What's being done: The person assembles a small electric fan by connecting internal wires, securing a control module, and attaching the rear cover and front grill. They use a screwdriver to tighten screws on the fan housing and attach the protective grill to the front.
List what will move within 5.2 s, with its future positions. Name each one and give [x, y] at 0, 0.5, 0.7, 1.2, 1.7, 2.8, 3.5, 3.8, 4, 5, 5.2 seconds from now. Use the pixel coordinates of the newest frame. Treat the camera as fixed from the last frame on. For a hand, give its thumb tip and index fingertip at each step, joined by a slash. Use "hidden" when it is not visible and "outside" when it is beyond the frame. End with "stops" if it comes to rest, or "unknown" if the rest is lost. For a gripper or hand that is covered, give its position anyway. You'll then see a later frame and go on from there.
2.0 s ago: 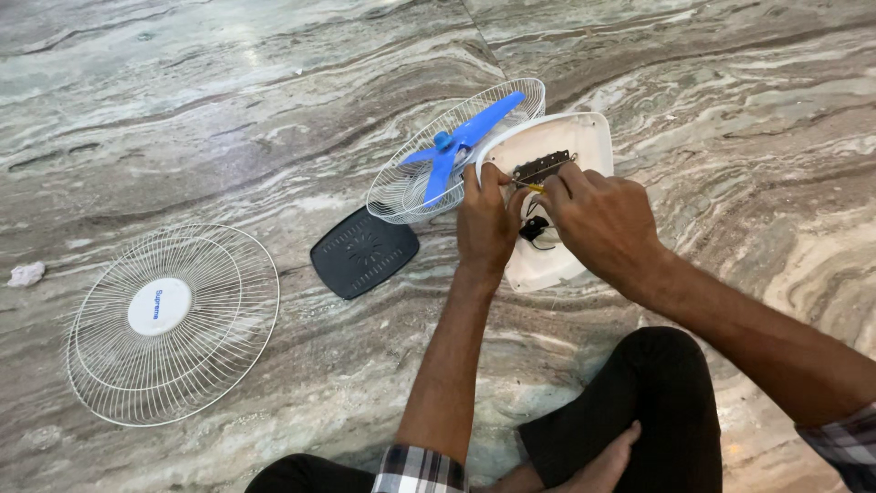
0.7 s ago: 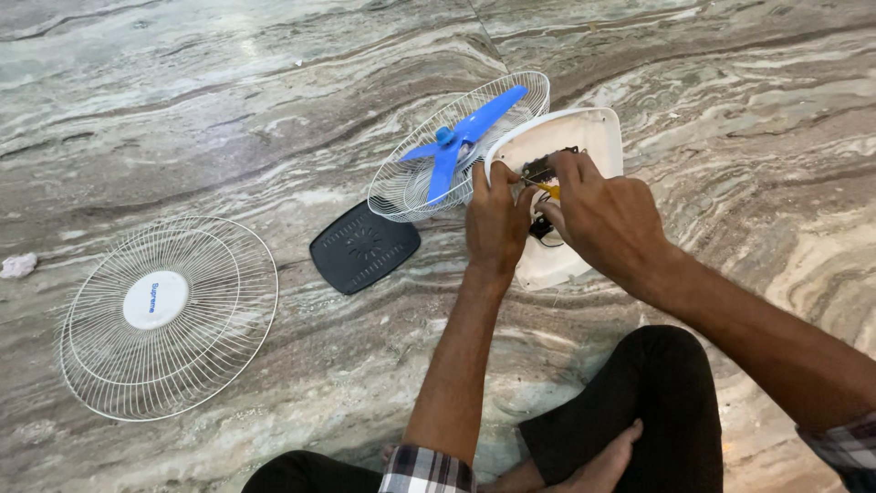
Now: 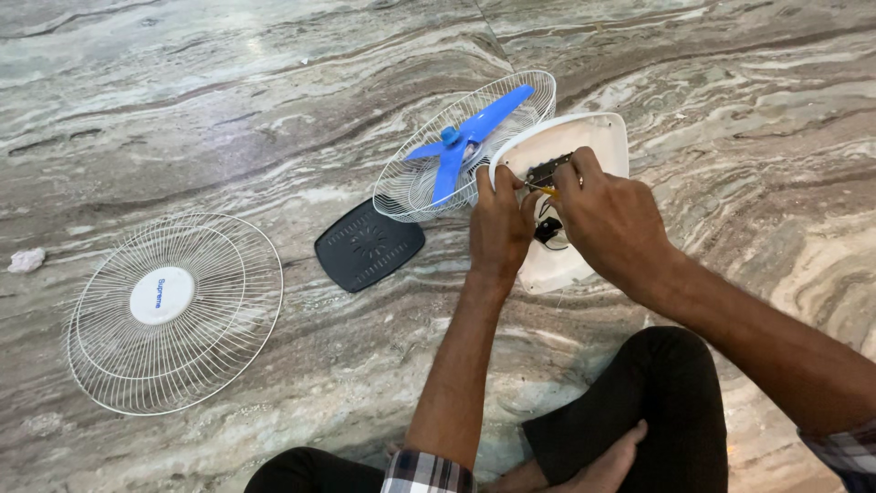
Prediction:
white table fan with blue blades: [523, 155] [523, 155] [524, 156] [533, 166] [537, 173] [504, 172] [531, 158] [522, 161] [515, 162] [510, 158] [510, 139]
black vented base cover: [370, 244] [370, 244] [370, 244] [370, 244] [370, 244] [370, 244] [366, 244] [373, 257] [373, 254] [455, 242] [541, 246]
yellow-handled screwdriver: [547, 190] [546, 189] [540, 188] [641, 176] [636, 190] [605, 183] [664, 165] [642, 167] [629, 166] [599, 142] [593, 145]
left hand: [540, 194]/[516, 182] [542, 194]/[517, 179] [538, 193]/[516, 180] [553, 210]/[517, 186] [528, 205]/[495, 191] [481, 196]/[468, 188] [340, 289]/[333, 300] [328, 290]/[313, 295] [332, 283]/[329, 284] [442, 250]/[400, 226] [464, 214]/[426, 208]
right hand: [545, 201]/[574, 187] [559, 196]/[570, 184] [539, 196]/[577, 194] [605, 172]/[638, 195] [597, 207]/[620, 214] [570, 197]/[598, 213] [613, 188]/[654, 205] [600, 187]/[635, 201] [587, 184]/[622, 198] [568, 170]/[594, 180] [567, 174]/[592, 182]

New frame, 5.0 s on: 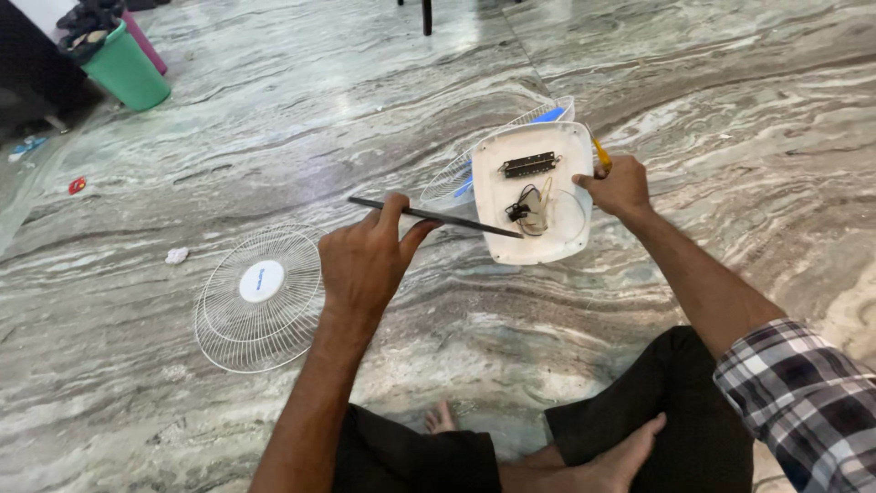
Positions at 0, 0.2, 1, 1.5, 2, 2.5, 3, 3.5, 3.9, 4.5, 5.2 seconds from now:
white table fan with blue blades: [523, 171] [524, 155] [532, 133] [531, 126] [534, 121] [524, 122] [519, 126] [515, 129] [523, 125] [473, 159] [475, 165]
black vented base cover: [435, 216] [505, 219] [536, 214] [537, 201] [538, 196] [537, 194] [536, 198] [530, 200] [536, 197] [535, 195] [512, 190]
yellow-handled screwdriver: [602, 155] [599, 158] [614, 160] [620, 157] [633, 150] [625, 157] [626, 160] [622, 166] [626, 171] [485, 360] [499, 343]
left hand: [432, 227]/[401, 207] [445, 198]/[423, 197] [505, 273]/[528, 273] [513, 249]/[539, 275] [525, 240]/[509, 251] [530, 246]/[518, 250] [505, 218]/[483, 209] [499, 216]/[485, 214] [502, 210]/[492, 215] [506, 207]/[500, 208] [506, 211]/[491, 220]
right hand: [576, 180]/[600, 188] [577, 184]/[600, 191] [591, 175]/[608, 190] [596, 169]/[612, 186] [612, 153]/[606, 177] [588, 175]/[617, 183] [587, 177]/[620, 187] [582, 181]/[612, 194] [587, 183]/[602, 201] [499, 361]/[483, 353] [438, 354]/[445, 339]

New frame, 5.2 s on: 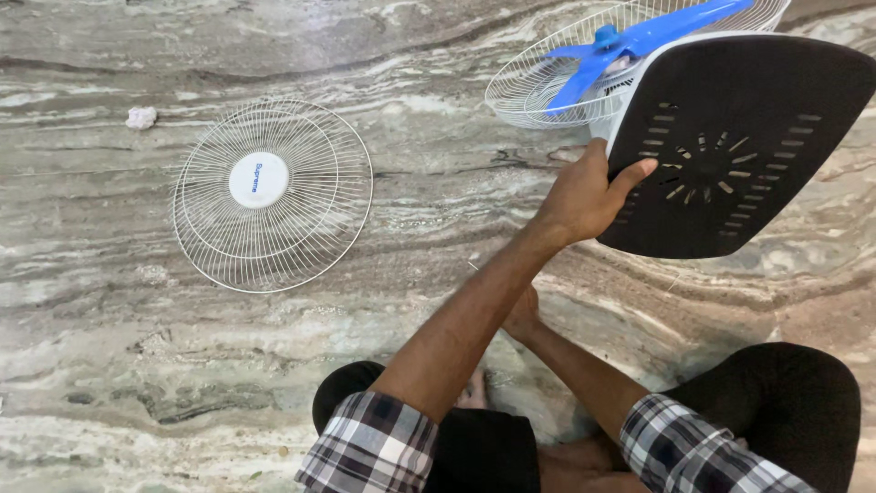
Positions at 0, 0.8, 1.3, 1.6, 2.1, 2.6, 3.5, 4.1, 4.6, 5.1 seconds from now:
white table fan with blue blades: [619, 79] [658, 45] [654, 52] [645, 54] [643, 54] [647, 40] [632, 44] [612, 50] [624, 53] [625, 53]
black vented base cover: [719, 153] [731, 156] [732, 174] [727, 172] [734, 170] [729, 174] [720, 172] [710, 178] [711, 153] [729, 147]
yellow-handled screwdriver: [580, 326] [621, 314] [748, 63] [739, 59] [752, 29] [740, 50] [711, 69] [708, 74] [650, 251] [608, 312]
left hand: [651, 165]/[610, 165] [669, 155]/[629, 68] [666, 166]/[648, 49] [667, 163]/[648, 44] [672, 161]/[651, 45] [697, 99]/[667, 33] [681, 91]/[672, 34] [669, 96]/[661, 37] [659, 90]/[644, 33] [679, 86]/[639, 58]
right hand: [483, 299]/[492, 282] [614, 314]/[606, 305] [708, 73]/[721, 53] [699, 71]/[715, 57] [689, 62]/[720, 48] [693, 60]/[724, 44] [675, 76]/[718, 43] [676, 72]/[708, 46] [603, 232]/[636, 236] [489, 306]/[493, 279]

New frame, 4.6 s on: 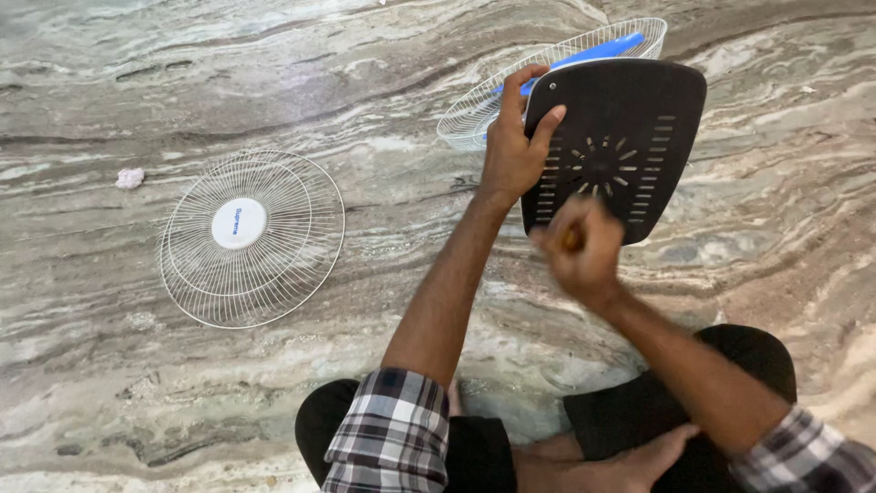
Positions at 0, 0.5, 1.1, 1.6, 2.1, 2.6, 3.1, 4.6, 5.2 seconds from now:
white table fan with blue blades: [527, 82] [531, 82] [535, 80] [544, 68] [561, 58] [560, 57] [551, 62] [541, 79] [550, 81]
black vented base cover: [608, 155] [622, 149] [619, 153] [604, 153] [608, 152] [609, 153] [610, 153] [626, 133] [643, 131]
yellow-handled screwdriver: [569, 238] [549, 298] [531, 352] [734, 77] [724, 59] [701, 64] [695, 57] [530, 303] [433, 277]
small silver screw: [553, 86] [566, 81] [557, 85] [546, 85] [549, 82] [551, 84] [553, 82] [575, 61] [594, 66]
small silver screw: hidden hidden hidden [694, 74] hidden hidden hidden [712, 44] [727, 44]
left hand: [560, 108]/[540, 66] [573, 104]/[545, 85] [568, 108]/[547, 98] [557, 107]/[546, 100] [562, 106]/[550, 100] [565, 104]/[550, 102] [567, 103]/[551, 97] [583, 114]/[568, 133] [593, 119]/[574, 175]
right hand: [529, 227]/[557, 228] [459, 315]/[461, 290] [525, 353]/[520, 339] [704, 75]/[704, 86] [695, 62]/[716, 64] [694, 77]/[716, 64] [684, 65]/[719, 53] [507, 303]/[541, 288] [444, 295]/[450, 286]

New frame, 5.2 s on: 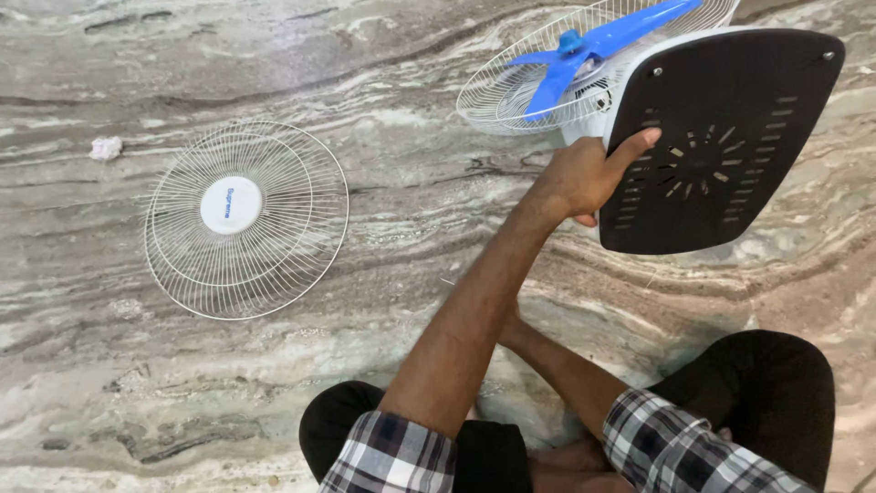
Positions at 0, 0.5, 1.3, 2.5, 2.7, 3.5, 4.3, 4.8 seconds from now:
black vented base cover: [709, 148] [712, 144] [717, 120] [717, 122] [717, 123] [716, 122] [709, 134] [726, 132]
yellow-handled screwdriver: [449, 282] [505, 268] [678, 226] [639, 221] [645, 225] [653, 236] [504, 323] [442, 314]
small silver screw: [657, 71] [651, 67] [673, 27] [662, 37] [659, 38] [658, 38] [652, 49] [667, 55]
small silver screw: [828, 55] [829, 40] [838, 20] [835, 14] [831, 15] [834, 19] [823, 34] [844, 26]
left hand: [654, 134]/[619, 189] [658, 123]/[624, 178] [663, 80]/[627, 148] [655, 94]/[635, 156] [657, 90]/[638, 157] [655, 91]/[633, 156] [638, 107]/[617, 166] [642, 113]/[620, 150]
right hand: [461, 302]/[466, 292] [490, 315]/[494, 306] [648, 228]/[658, 219] [651, 230]/[661, 226] [645, 234]/[669, 227] [644, 237]/[661, 226] [493, 336]/[495, 318] [446, 314]/[453, 304]

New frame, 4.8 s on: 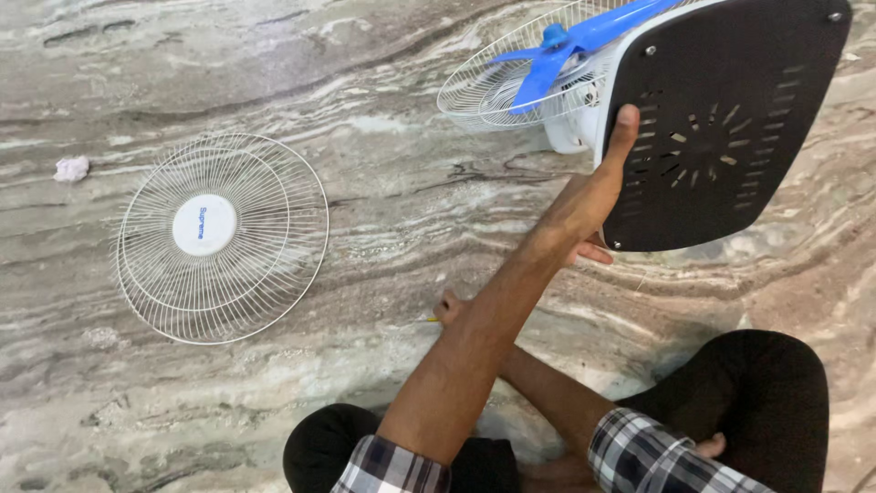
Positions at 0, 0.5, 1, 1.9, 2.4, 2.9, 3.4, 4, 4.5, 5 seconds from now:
white table fan with blue blades: [586, 85] [616, 82] [604, 74] [572, 75] [578, 73] [577, 76] [577, 77] [581, 68] [599, 66] [595, 71]
black vented base cover: [714, 130] [731, 108] [708, 96] [673, 101] [684, 99] [681, 101] [680, 103] [682, 105] [697, 131] [705, 145]
yellow-handled screwdriver: [434, 319] [573, 322] [806, 244] [755, 219] [758, 217] [699, 207] [706, 208] [710, 211] [719, 218] [755, 82]
small silver screw: [650, 51] outside outside outside outside outside outside outside [662, 19] [680, 37]
small silver screw: [835, 16] [872, 10] outside [808, 12] [821, 9] [815, 14] [814, 13] [816, 17] [840, 32] [849, 50]
small silver screw: [616, 244] [626, 203] [621, 194] [576, 183] [583, 185] [584, 187] [584, 188] [588, 189] [602, 217] [618, 228]
small silver screw: hidden hidden [750, 222] [707, 207] [722, 206] hidden hidden hidden hidden hidden
left hand: [625, 115]/[607, 150] [679, 206]/[644, 189] [677, 198]/[619, 175] [629, 186]/[609, 174] [636, 187]/[615, 174] [634, 189]/[615, 177] [636, 193]/[619, 181] [639, 194]/[617, 181] [642, 136]/[603, 84] [665, 97]/[667, 12]
right hand: [437, 319]/[444, 308] [572, 321]/[568, 308] [764, 226]/[760, 212] [716, 210]/[713, 203] [725, 206]/[732, 202] [718, 217]/[730, 207] [715, 222]/[734, 204] [718, 219]/[734, 207] [711, 221]/[734, 219] [743, 101]/[764, 33]

